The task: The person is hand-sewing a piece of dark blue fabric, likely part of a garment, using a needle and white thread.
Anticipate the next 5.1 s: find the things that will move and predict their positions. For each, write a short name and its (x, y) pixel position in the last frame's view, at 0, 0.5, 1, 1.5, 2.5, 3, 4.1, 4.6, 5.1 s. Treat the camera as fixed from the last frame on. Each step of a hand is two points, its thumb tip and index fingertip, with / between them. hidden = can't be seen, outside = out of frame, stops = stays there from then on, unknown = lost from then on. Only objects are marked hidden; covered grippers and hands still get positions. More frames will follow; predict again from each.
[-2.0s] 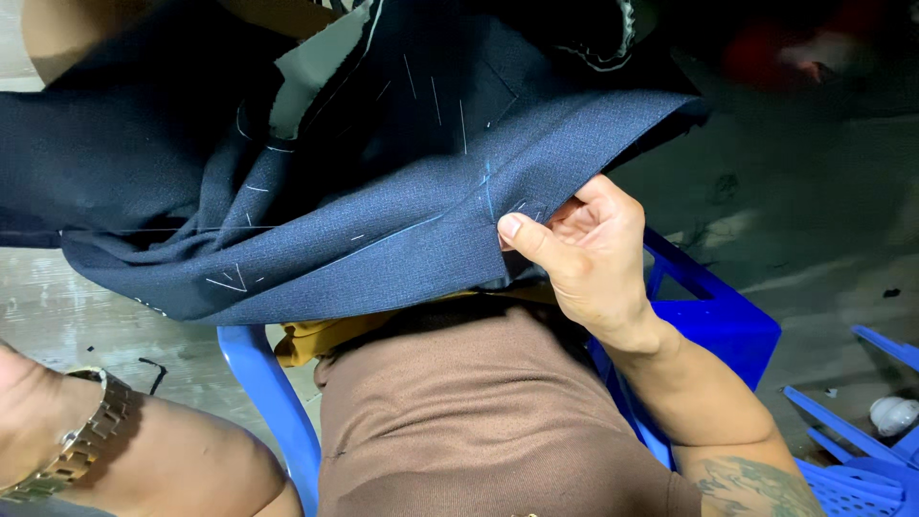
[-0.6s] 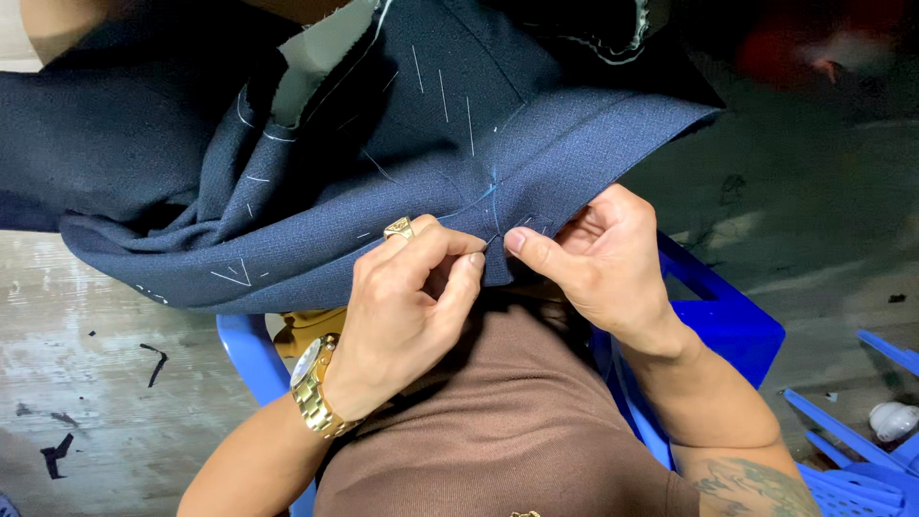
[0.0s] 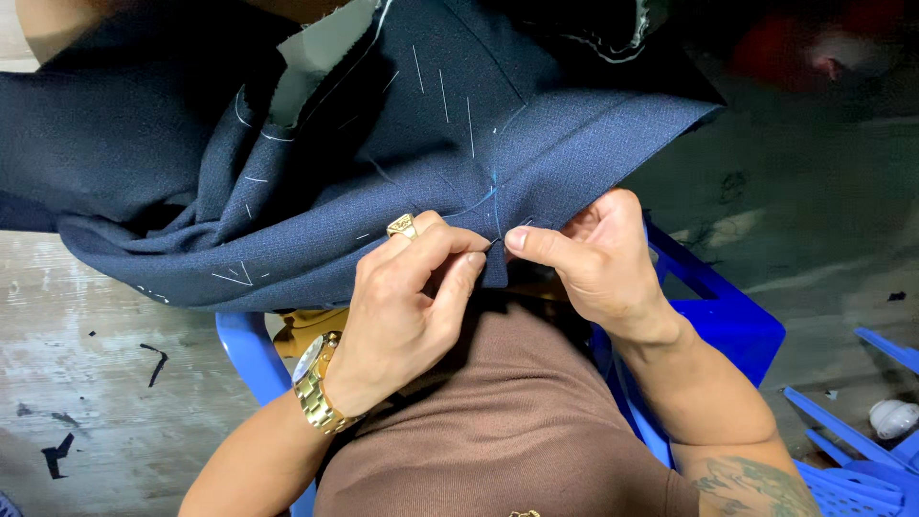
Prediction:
sewing needle with thread: (492, 244) (492, 242) (492, 240) (496, 243) (489, 240) (495, 237) hidden hidden (61, 153)
left hand: (476, 254)/(483, 255) (472, 253)/(479, 257) (475, 251)/(482, 255) (479, 250)/(484, 253) (471, 246)/(471, 255) (502, 230)/(474, 260) (428, 208)/(414, 212) outside/(38, 388) (21, 215)/(88, 210)
right hand: (503, 236)/(513, 220) (503, 231)/(518, 239) (502, 232)/(514, 237) (504, 240)/(516, 226) (501, 236)/(510, 203) (507, 234)/(517, 205) (505, 236)/(517, 220) (512, 225)/(529, 216) (499, 230)/(520, 211)

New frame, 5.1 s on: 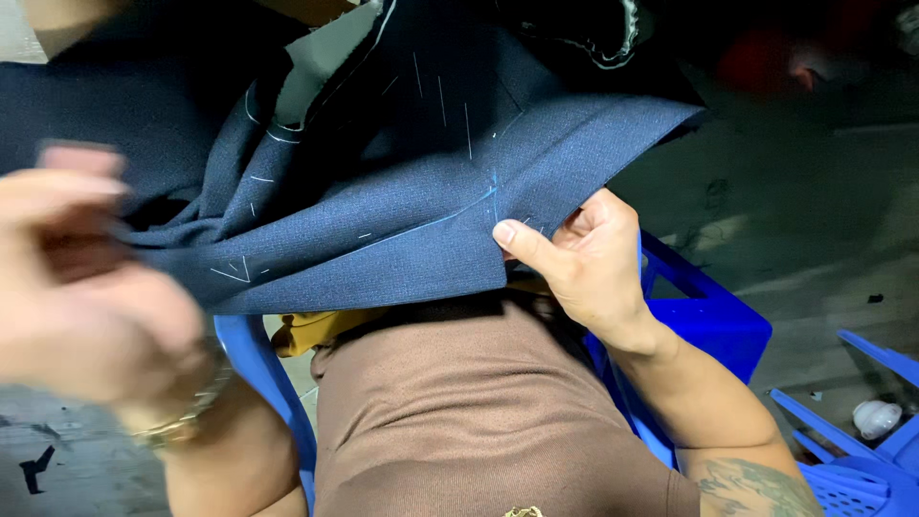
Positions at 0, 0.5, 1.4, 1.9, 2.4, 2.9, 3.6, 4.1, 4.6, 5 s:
dark blue fabric garment: (382, 177) (388, 178) (389, 178) (388, 178) (390, 178) (390, 178) (394, 178) (436, 164) (428, 166) (427, 166)
sewing needle with thread: (82, 145) (491, 246) (493, 244) (495, 242) (496, 241) (498, 240) (493, 241) (548, 249) (543, 233) (541, 235)
left hand: (42, 204)/(106, 202) (474, 258)/(478, 266) (477, 256)/(484, 263) (479, 256)/(484, 258) (482, 253)/(485, 256) (479, 249)/(484, 258) (477, 255)/(477, 254) (537, 250)/(542, 262) (528, 242)/(534, 255) (528, 244)/(534, 254)
right hand: (500, 229)/(520, 210) (510, 230)/(521, 210) (510, 234)/(520, 203) (505, 231)/(515, 220) (503, 231)/(515, 234) (504, 233)/(513, 232) (503, 235)/(515, 218) (568, 211)/(585, 177) (548, 225)/(559, 185) (550, 228)/(559, 187)

